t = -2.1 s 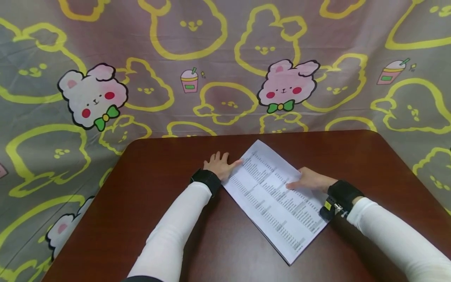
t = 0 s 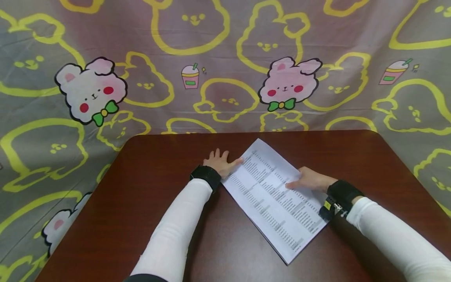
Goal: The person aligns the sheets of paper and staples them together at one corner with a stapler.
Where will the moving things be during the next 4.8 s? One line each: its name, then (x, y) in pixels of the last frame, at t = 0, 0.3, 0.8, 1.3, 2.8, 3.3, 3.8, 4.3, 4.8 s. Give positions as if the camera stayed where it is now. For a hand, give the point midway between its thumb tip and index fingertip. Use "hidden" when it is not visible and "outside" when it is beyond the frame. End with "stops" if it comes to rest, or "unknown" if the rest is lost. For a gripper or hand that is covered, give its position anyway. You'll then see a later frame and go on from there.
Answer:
stack of printed white paper sheets: (275, 199) (275, 199) (274, 199) (274, 198) (273, 197) (273, 197) (273, 194) (268, 186) (267, 180)
small pink and white stapler: hidden hidden (215, 178) (218, 175) (191, 177) (191, 181) stops
left hand: (224, 155) (224, 155) (222, 160) (211, 176) (183, 173) (186, 170) (216, 173) (223, 175) (227, 176)
right hand: (273, 182) (273, 182) (273, 181) (273, 182) (273, 181) (274, 180) (274, 180) (271, 176) (270, 173)

